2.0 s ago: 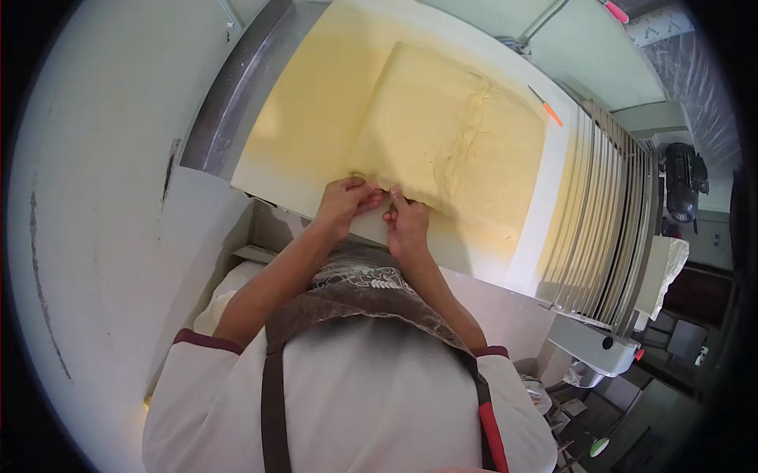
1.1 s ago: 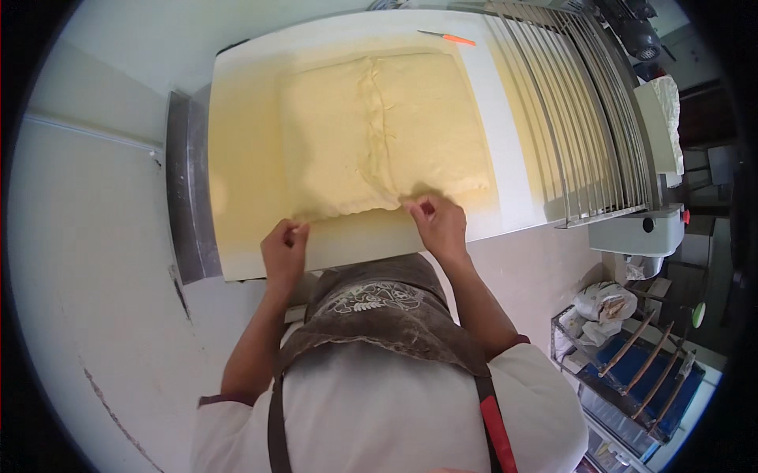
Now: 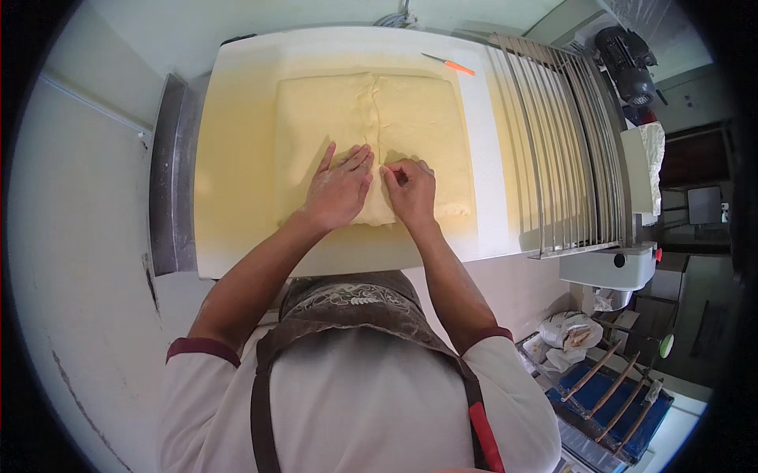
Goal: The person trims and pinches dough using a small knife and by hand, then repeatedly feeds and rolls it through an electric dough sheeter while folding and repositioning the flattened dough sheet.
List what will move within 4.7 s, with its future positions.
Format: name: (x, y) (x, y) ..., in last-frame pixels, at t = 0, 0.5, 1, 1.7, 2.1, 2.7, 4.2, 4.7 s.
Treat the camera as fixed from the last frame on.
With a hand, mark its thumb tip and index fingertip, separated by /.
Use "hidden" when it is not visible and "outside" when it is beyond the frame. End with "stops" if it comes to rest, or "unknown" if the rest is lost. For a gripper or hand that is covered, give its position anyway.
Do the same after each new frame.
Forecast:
small orange-handled knife: (450, 64) (450, 64) (450, 64) (450, 64) (450, 64) (462, 69) (463, 216) (264, 105)
left hand: (367, 175)/(367, 151) (369, 144)/(370, 125) (368, 123)/(369, 108) (271, 93)/(273, 81) (319, 77)/(323, 71) (369, 86)/(366, 87) (452, 188)/(455, 192) (258, 105)/(261, 102)
right hand: (382, 172)/(391, 171) (381, 142)/(388, 141) (385, 121)/(390, 120) (382, 89)/(387, 92) (384, 85)/(390, 86) (462, 77)/(463, 69) (479, 225)/(479, 207) (402, 196)/(398, 181)

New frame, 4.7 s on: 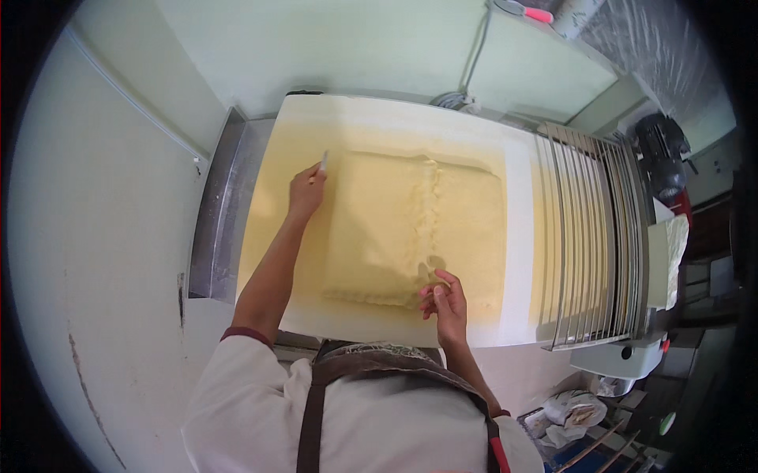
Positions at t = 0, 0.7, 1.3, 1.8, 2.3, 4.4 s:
small orange-handled knife: (322, 168) (324, 257) (466, 345) hidden hidden hidden
left hand: (317, 168)/(320, 164) (323, 264)/(326, 248) (460, 340)/(464, 329) (301, 225)/(296, 220) (290, 235)/(297, 231) (367, 232)/(362, 200)
right hand: (438, 286)/(437, 271) (412, 297)/(409, 282) (476, 346)/(461, 355) (541, 321)/(542, 320) (674, 279)/(677, 273) (578, 315)/(565, 309)

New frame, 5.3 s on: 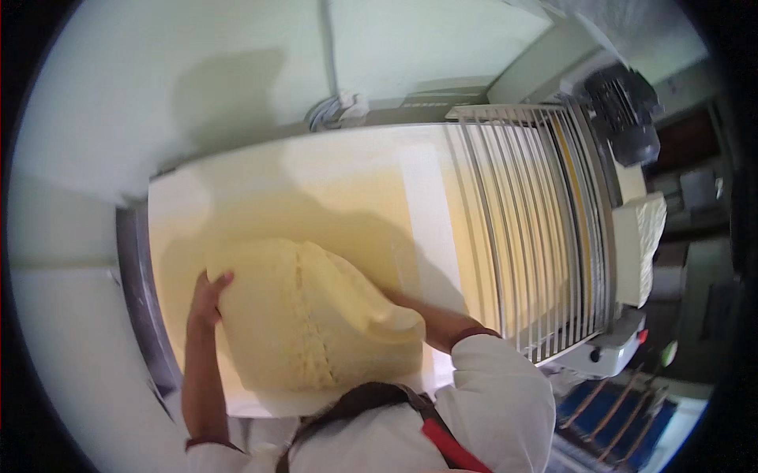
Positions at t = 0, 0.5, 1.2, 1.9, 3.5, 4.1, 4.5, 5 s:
yellow dough sheet: (310, 313) (392, 274) (383, 265) (381, 278) (381, 271) (383, 277) (390, 274) (390, 274)
left hand: (232, 273)/(233, 257) (399, 181)/(401, 145) (320, 210)/(287, 194) (314, 224)/(285, 196) (349, 350)/(333, 331) (347, 354)/(333, 334) (336, 332)/(315, 305) (365, 261)/(355, 225)
right hand: (339, 262)/(347, 225) (513, 272)/(482, 247) (435, 191)/(455, 176) (325, 197)/(343, 151) (426, 313)/(449, 279) unknown

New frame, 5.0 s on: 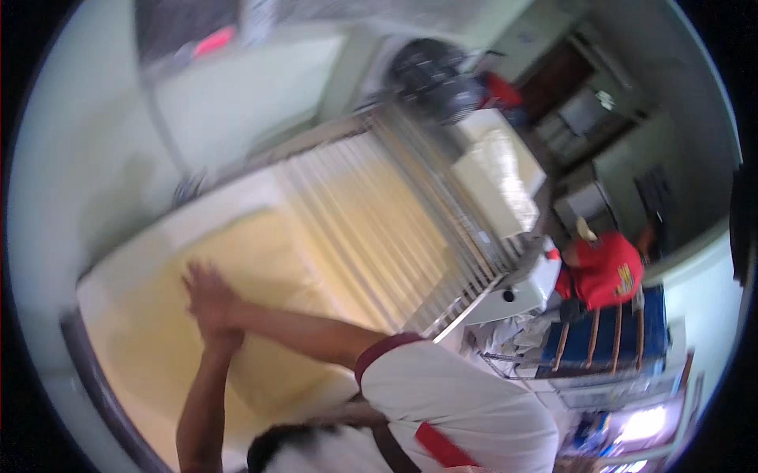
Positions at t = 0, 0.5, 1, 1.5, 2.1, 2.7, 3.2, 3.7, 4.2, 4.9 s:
grey metal sheeter adjustment lever: hidden hidden hidden hidden hidden hidden hidden (515, 297) (510, 304) (519, 315)
left hand: (233, 309)/(211, 282) (276, 282)/(259, 256) (294, 272)/(283, 248) (310, 287)/(283, 257) (252, 319)/(223, 290) (245, 347)/(209, 331) (324, 323)/(295, 311) (478, 343)/(469, 342) (512, 297)/(508, 295) (519, 317)/(515, 309)
right hand: (186, 313)/(181, 276) (233, 282)/(227, 247) (251, 268)/(249, 236) (259, 295)/(251, 260) (197, 324)/(184, 286) (535, 283)/(528, 258) (530, 220)/(521, 230) (519, 212)/(503, 215) (510, 218)/(497, 225) (543, 273)/(548, 271)

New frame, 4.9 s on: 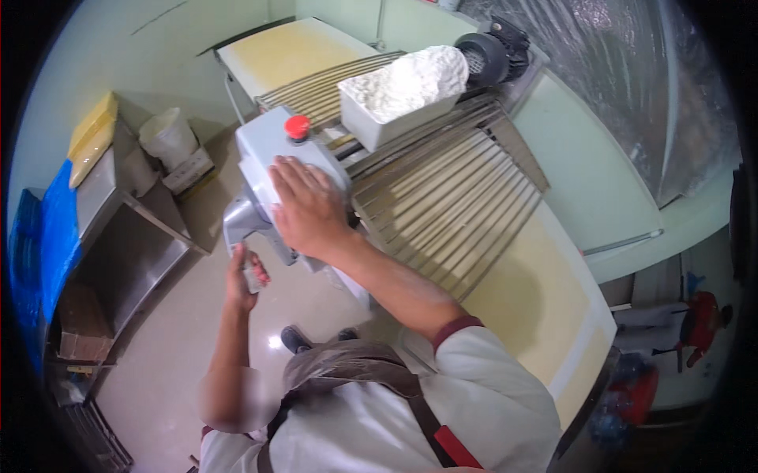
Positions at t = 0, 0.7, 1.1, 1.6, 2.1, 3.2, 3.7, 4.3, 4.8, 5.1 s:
grey metal sheeter adjustment lever: (238, 227) (255, 222) (260, 223) (264, 221) (248, 220) (263, 220) (258, 219) (241, 220) (261, 221) (270, 222)
left hand: (236, 243)/(252, 262) (266, 240)/(276, 253) (273, 238)/(283, 252) (271, 237)/(278, 240) (252, 233)/(257, 247) (271, 239)/(271, 242) (264, 240)/(265, 241) (249, 226)/(248, 229) (267, 242)/(270, 247) (277, 242)/(277, 249)
right hand: (279, 209)/(276, 168) (257, 131)/(263, 112) (272, 124)/(289, 125) (254, 113)/(279, 108) (295, 197)/(295, 161) (412, 189)/(398, 185) (303, 197)/(301, 166) (271, 179)/(267, 159) (246, 132)/(259, 116) (261, 125)/(280, 124)

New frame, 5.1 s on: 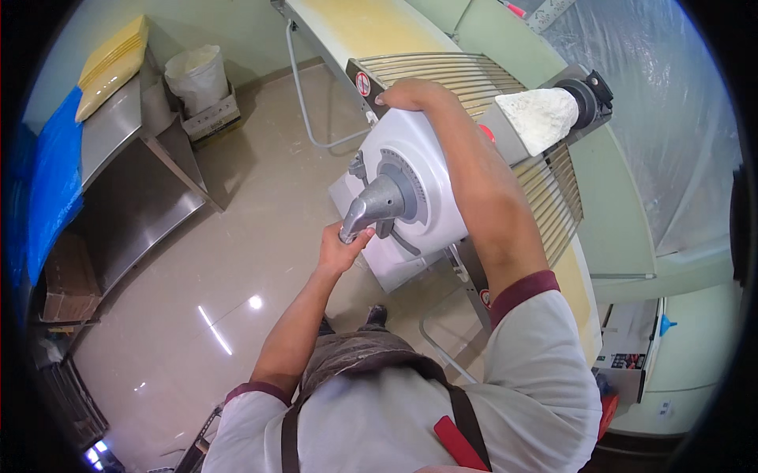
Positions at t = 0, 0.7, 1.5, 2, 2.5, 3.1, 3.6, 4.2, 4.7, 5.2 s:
yellow dough sheet: (557, 260) (557, 260) (558, 261) (521, 219) (404, 35) stops
grey metal sheeter adjustment lever: (367, 209) (367, 208) (310, 204) (315, 206) (334, 200) (361, 207) (370, 204) (361, 208) (367, 211) (367, 211)
left hand: (372, 232)/(363, 238) (365, 229)/(355, 226) (301, 194)/(298, 191) (309, 203)/(304, 191) (336, 209)/(319, 203) (366, 226)/(355, 219) (366, 225)/(353, 217) (359, 227)/(345, 221) (405, 108)/(392, 92) (356, 46)/(343, 60)
right hand: (379, 100)/(392, 103) (378, 87)/(391, 89) (540, 303)/(545, 299) (499, 265)/(517, 244) (546, 275)/(549, 264) (511, 207)/(491, 196) (517, 205)/(502, 198) (505, 107)/(510, 112) (566, 148)/(562, 152) (562, 413)/(561, 421)

